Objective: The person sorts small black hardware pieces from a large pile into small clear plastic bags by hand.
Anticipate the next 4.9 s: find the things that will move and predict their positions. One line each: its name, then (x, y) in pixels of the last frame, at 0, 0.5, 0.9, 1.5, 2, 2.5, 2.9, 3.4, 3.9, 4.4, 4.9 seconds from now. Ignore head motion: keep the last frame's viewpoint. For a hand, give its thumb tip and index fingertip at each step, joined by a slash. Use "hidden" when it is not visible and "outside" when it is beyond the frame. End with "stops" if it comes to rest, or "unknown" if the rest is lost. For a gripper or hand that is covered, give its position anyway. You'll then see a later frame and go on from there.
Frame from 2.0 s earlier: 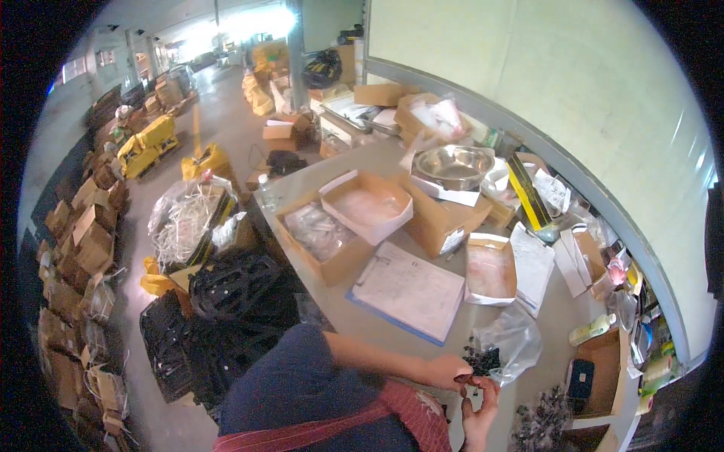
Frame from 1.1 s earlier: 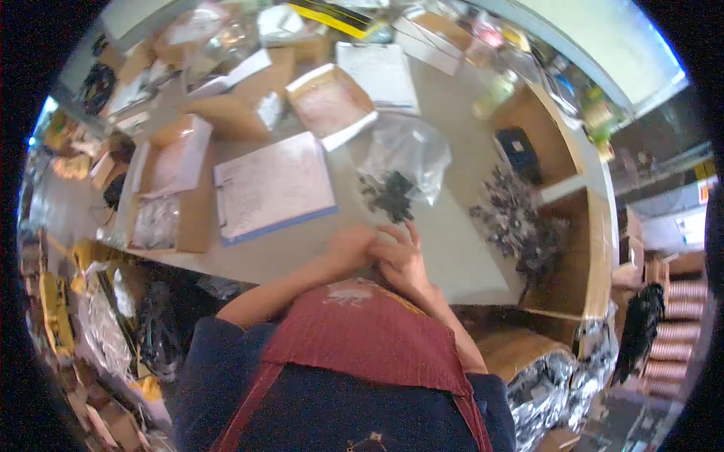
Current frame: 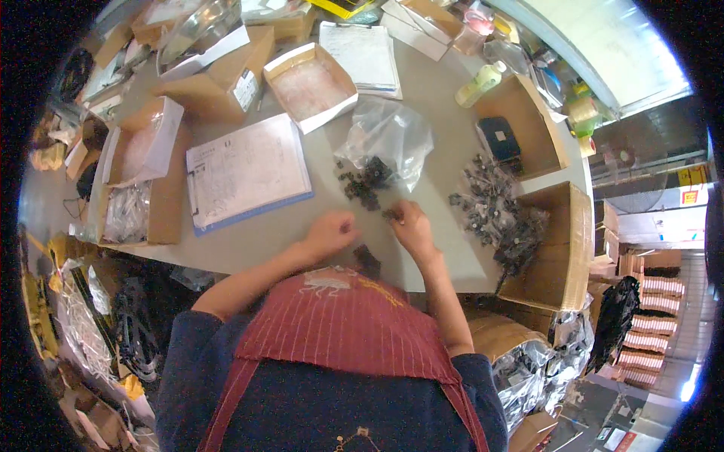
left hand: (359, 234)/(344, 231) (371, 238)/(353, 236) (369, 240)/(354, 236) (368, 240)/(354, 234) (368, 238)/(356, 235) (365, 236)/(350, 233) (367, 233)/(354, 231) (366, 235)/(350, 232) (364, 238)/(359, 230) (360, 237)/(363, 221) (351, 226)/(351, 217)
right hand: (393, 221)/(396, 209) (402, 226)/(405, 217) (399, 230)/(395, 221) (396, 220)/(395, 208) (372, 228)/(369, 215) (380, 212)/(384, 207) (367, 225)/(366, 215) (370, 213)/(376, 197) (372, 228)/(367, 215) (366, 231)/(361, 223) (363, 227)/(366, 221)

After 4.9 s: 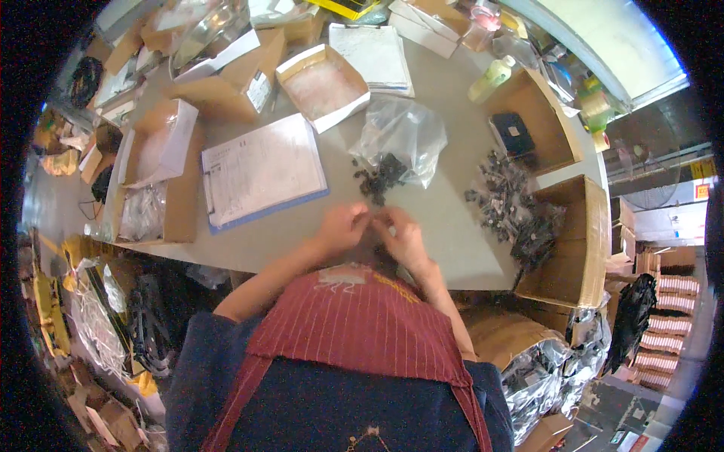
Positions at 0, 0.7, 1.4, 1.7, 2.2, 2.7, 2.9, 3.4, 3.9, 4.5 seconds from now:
small clear plastic bag: (371, 221) (369, 225) (381, 229) (374, 233) (378, 230) (389, 233) (391, 232) (389, 231) (387, 235) (383, 235)
left hand: (367, 223)/(366, 214) (375, 221)/(375, 221) (375, 225)/(380, 228) (371, 223)/(374, 229) (368, 221)/(365, 215) (369, 229)/(366, 210) (372, 229)/(369, 210) (371, 229)/(374, 208) (375, 240)/(379, 211) (372, 234)/(377, 213)
right hand: (378, 223)/(381, 218) (387, 228)/(389, 216) (395, 212)/(389, 216) (382, 223)/(381, 212) (392, 228)/(391, 204) (403, 248)/(404, 205) (398, 245)/(400, 209) (389, 248)/(395, 208) (385, 247)/(392, 210) (379, 248)/(388, 210)

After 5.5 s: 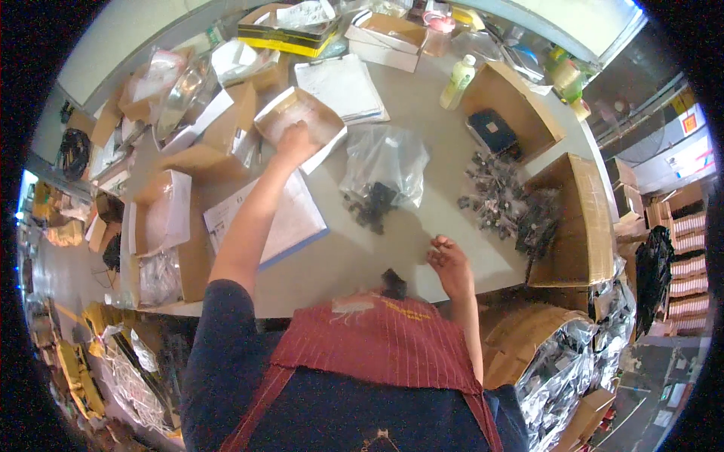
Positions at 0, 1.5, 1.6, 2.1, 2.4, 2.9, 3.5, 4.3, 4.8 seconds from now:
small clear plastic bag: hidden (371, 198) (379, 216) (377, 243) (369, 261) (360, 254) (366, 252) (361, 263) (355, 257)
left hand: (314, 144)/(309, 134) (348, 191)/(355, 190) (363, 227)/(369, 223) (371, 248)/(373, 241) (370, 249)/(364, 251) (372, 260)/(363, 256) (374, 262)/(363, 254) (366, 267)/(364, 258) (370, 258)/(356, 256)
right hand: (446, 249)/(441, 239) (385, 223)/(380, 211) (393, 215)/(385, 211) (385, 249)/(389, 226) (382, 269)/(377, 246) (385, 259)/(379, 234) (390, 264)/(372, 248) (382, 276)/(358, 266) (391, 231)/(382, 211)

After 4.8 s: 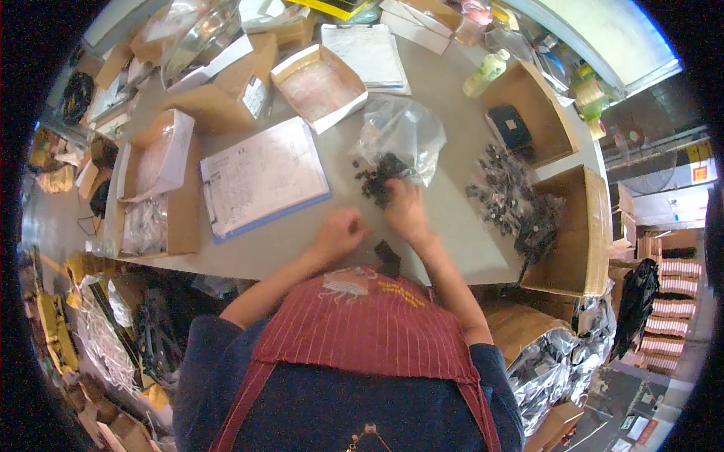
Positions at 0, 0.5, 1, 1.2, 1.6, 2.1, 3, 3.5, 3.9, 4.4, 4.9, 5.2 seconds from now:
left hand: (369, 231)/(355, 226) (368, 229)/(358, 228) (366, 230)/(356, 225) (366, 229)/(355, 222) (373, 231)/(356, 225) (370, 226)/(357, 222) (372, 228)/(357, 226) (367, 225)/(356, 225) (363, 225)/(353, 224) (361, 228)/(360, 215) (356, 219)/(357, 215) (358, 221)/(359, 216)
right hand: (395, 206)/(389, 184) (393, 223)/(389, 203) (379, 226)/(373, 217) (368, 225)/(361, 218) (379, 222)/(387, 208) (364, 231)/(363, 219) (381, 217)/(382, 203) (371, 215)/(379, 208) (374, 219)/(378, 211) (366, 227)/(358, 222) (371, 222)/(373, 217) (370, 223)/(370, 218)

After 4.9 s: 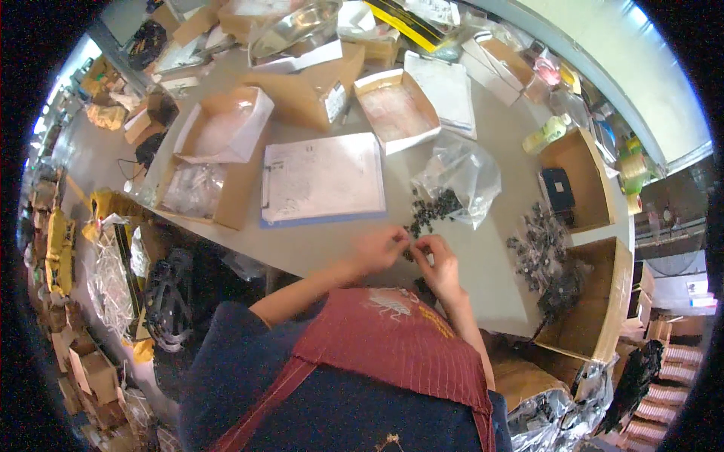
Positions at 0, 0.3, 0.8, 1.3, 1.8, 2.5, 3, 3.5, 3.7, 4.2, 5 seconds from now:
small clear plastic bag: (408, 250) (408, 250) (459, 242) hidden hidden hidden hidden hidden hidden hidden hidden
small clear plastic bag: hidden hidden hidden hidden (436, 168) (380, 240) (378, 240) (387, 244) (390, 243) (403, 246) (396, 248)
left hand: (404, 243)/(405, 239) (405, 245)/(407, 240) (426, 182)/(427, 176) (395, 126)/(395, 126) (428, 169)/(435, 173) (388, 235)/(384, 233) (383, 240)/(379, 238) (396, 250)/(388, 246) (400, 252)/(391, 245) (407, 257)/(408, 244) (406, 258)/(392, 249)
right hand: (418, 249)/(421, 244) (417, 249)/(418, 244) (474, 247)/(473, 247) (461, 263)/(459, 260) (451, 232)/(452, 221) (446, 239)/(448, 223) (431, 250)/(429, 231) (431, 242)/(427, 229) (433, 244)/(430, 235) (426, 257)/(420, 244) (425, 240)/(423, 232)

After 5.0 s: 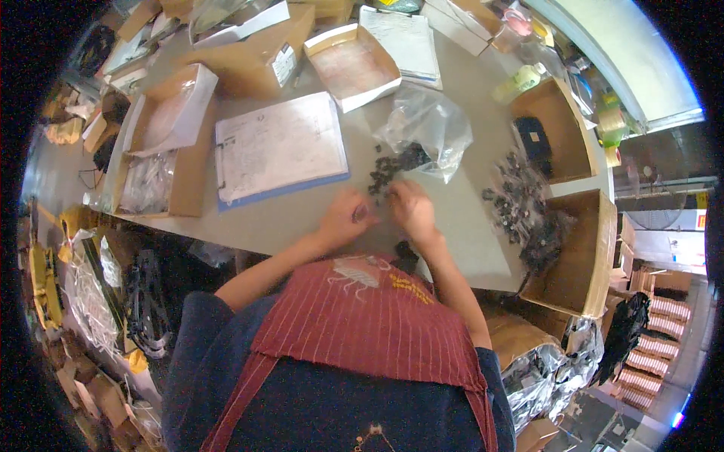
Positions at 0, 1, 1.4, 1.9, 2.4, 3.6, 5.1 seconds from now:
small clear plastic bag: (364, 211) (357, 212) (353, 211) (359, 213) (358, 214) (367, 208) (386, 219)
left hand: (376, 222)/(361, 213) (376, 222)/(366, 216) (368, 217)/(360, 212) (369, 221)/(361, 215) (372, 221)/(361, 215) (362, 207)/(362, 203) (386, 204)/(393, 204)
right hand: (394, 200)/(392, 192) (396, 203)/(391, 190) (385, 208)/(380, 200) (376, 205)/(375, 196) (378, 196)/(383, 184) (381, 209)/(382, 201) (393, 223)/(385, 205)

